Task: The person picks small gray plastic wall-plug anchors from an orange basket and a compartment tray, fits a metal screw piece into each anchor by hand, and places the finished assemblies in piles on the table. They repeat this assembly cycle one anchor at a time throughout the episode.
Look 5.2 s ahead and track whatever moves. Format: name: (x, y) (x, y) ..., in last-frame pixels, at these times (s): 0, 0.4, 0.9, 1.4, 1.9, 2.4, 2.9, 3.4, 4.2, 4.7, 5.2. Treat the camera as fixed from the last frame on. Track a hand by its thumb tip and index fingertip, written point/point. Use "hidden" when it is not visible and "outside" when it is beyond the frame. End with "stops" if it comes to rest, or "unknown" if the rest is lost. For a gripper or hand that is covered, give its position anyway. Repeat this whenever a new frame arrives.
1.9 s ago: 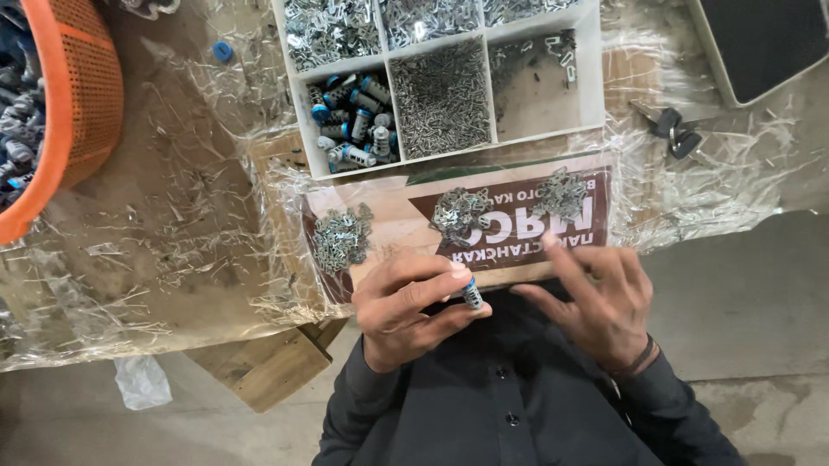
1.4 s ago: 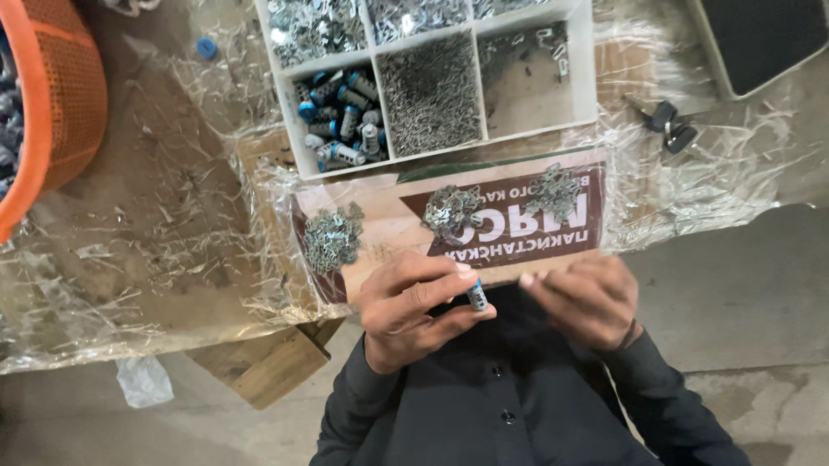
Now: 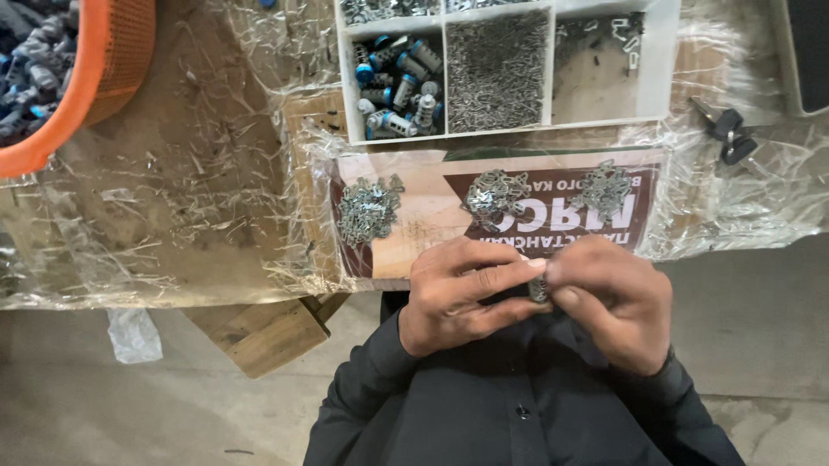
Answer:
gray lock cylinder with blue cap: (539, 286) (534, 285) (533, 282) (537, 284) (530, 290) (508, 297) (367, 283) (459, 287) (505, 291) (547, 267) (544, 256)
bunch of black-headed keys: (728, 132) (728, 132) (728, 132) (728, 132) (728, 132) (728, 132) (728, 132) (728, 132) (728, 132) (729, 141) (598, 250)
left hand: (538, 305)/(537, 264) (536, 307)/(533, 265) (534, 302)/(528, 261) (534, 303)/(534, 263) (528, 312)/(525, 271) (497, 314)/(490, 280) (393, 301)/(352, 269) (472, 307)/(446, 268) (503, 305)/(500, 274) (527, 275)/(541, 258) (537, 268)/(543, 242)
right hand: (556, 291)/(556, 272) (547, 267)/(580, 219) (543, 282)/(550, 242) (568, 281)/(583, 275) (545, 290)/(554, 289) (516, 294)/(515, 259) (404, 267)/(407, 198) (519, 273)/(525, 268) (524, 282)/(527, 258) (725, 153)/(759, 140) (610, 258)/(629, 244)

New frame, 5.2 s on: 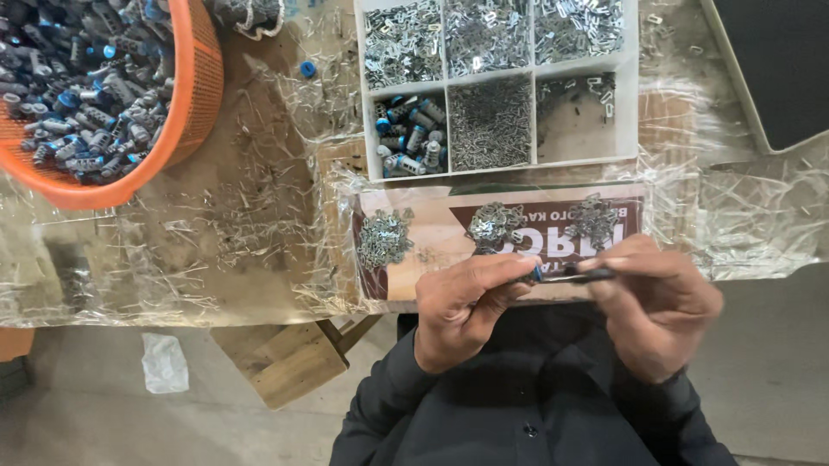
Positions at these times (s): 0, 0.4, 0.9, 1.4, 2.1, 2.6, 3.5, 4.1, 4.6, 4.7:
bunch of black-headed keys: (589, 274) (549, 272) hidden hidden hidden hidden hidden hidden hidden hidden
gray lock cylinder with blue cap: hidden hidden hidden hidden hidden (501, 156) (449, 88) (464, 92) (466, 103) (462, 103)
left hand: (527, 287)/(529, 262) (510, 287)/(512, 266) (448, 273)/(433, 255) (428, 142)/(429, 116) (424, 130)/(420, 115) (491, 198)/(492, 141) (464, 110)/(441, 57) (464, 115)/(444, 63) (461, 121)/(448, 75) (460, 121)/(448, 76)
right hand: (598, 281)/(612, 267) (551, 275)/(563, 258) (563, 210)/(565, 176) (561, 178)/(587, 121) (484, 180)/(495, 144) (511, 170)/(502, 133) (490, 62)/(497, 48) (488, 86)/(485, 78) (484, 98)/(483, 93) (480, 100)/(481, 94)

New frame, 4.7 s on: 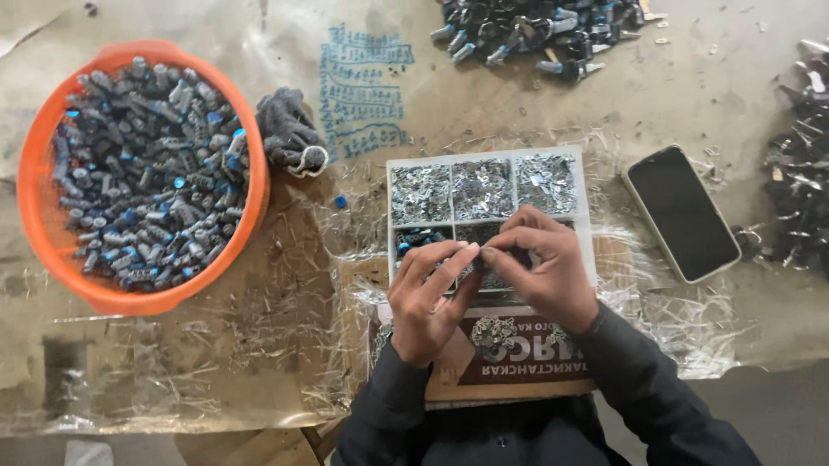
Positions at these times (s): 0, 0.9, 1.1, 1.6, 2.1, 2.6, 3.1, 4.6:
right hand: (488, 257)/(488, 252) (495, 251)/(497, 245) (495, 251)/(492, 243) (496, 260)/(493, 248) (492, 243)/(491, 232) (484, 245)/(484, 235) (494, 247)/(491, 245) (488, 254)/(489, 247)

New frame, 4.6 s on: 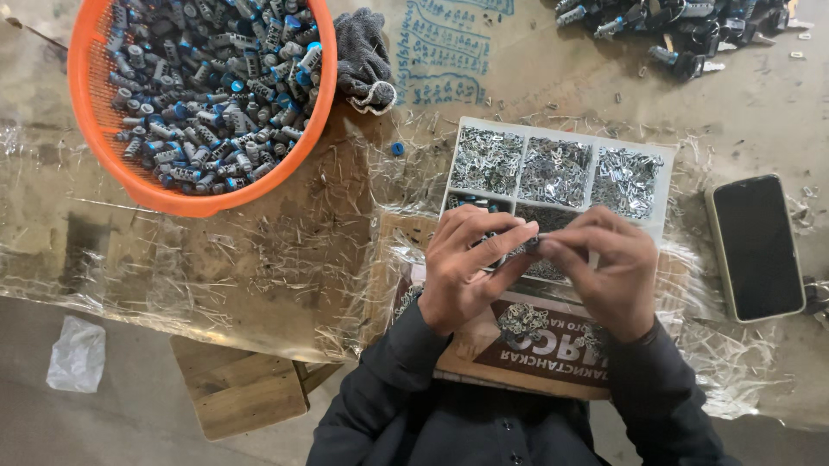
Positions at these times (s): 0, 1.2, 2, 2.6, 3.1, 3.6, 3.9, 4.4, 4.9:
right hand: (546, 244)/(549, 236) (545, 234)/(547, 222) (551, 230)/(554, 220) (547, 239)/(545, 238) (546, 229)/(548, 220) (553, 232)/(556, 233) (553, 238)/(551, 237) (549, 248)/(553, 236) (553, 219)/(559, 214)

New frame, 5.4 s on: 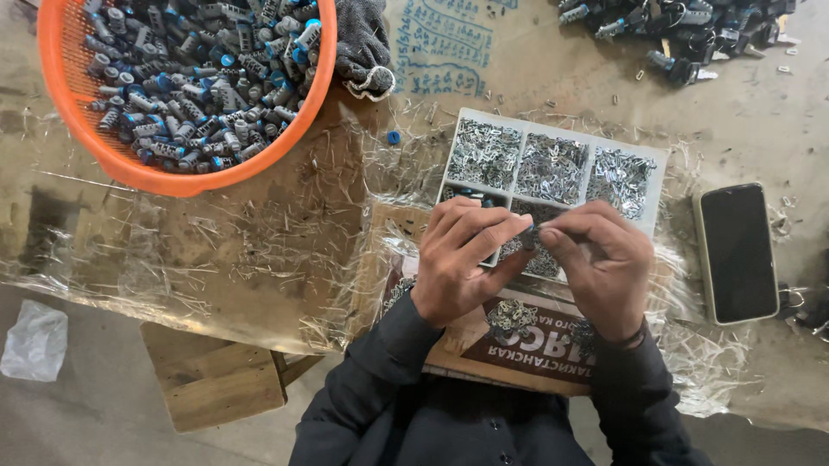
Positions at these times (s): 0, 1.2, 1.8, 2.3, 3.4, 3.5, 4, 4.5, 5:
gray lock cylinder with blue cap: (528, 237) (524, 235) (528, 243) (526, 240) (528, 248) (527, 246) (522, 295) (514, 269) (500, 286)
left hand: (525, 252)/(524, 219) (521, 248)/(519, 218) (517, 248)/(531, 222) (525, 252)/(524, 224) (527, 259)/(529, 231) (527, 258)/(524, 229) (529, 308)/(517, 275) (520, 285)/(505, 251) (511, 307)/(488, 266)
right hand: (549, 230)/(553, 226) (540, 242)/(544, 235) (537, 246)/(540, 235) (549, 225)/(553, 215) (551, 237)/(554, 239) (548, 238)/(556, 230) (623, 302)/(629, 264) outside (668, 364)/(681, 340)

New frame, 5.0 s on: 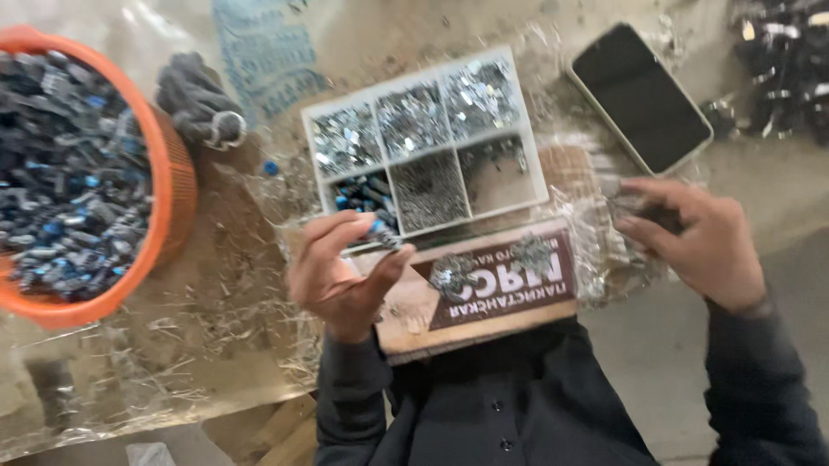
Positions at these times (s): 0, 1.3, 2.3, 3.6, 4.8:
gray lock cylinder with blue cap: (386, 234) (545, 352) (417, 352) (437, 349) (404, 311)
bunch of black-headed keys: (632, 203) (612, 177) stops
left hand: (409, 248)/(362, 222) (542, 362)/(524, 339) (433, 361)/(396, 340) (453, 361)/(422, 334) (421, 317)/(385, 304)
right hand: (629, 224)/(631, 193) (534, 345)/(534, 316) (463, 329)/(456, 314) (476, 329)/(474, 322) (435, 184)/(440, 175)

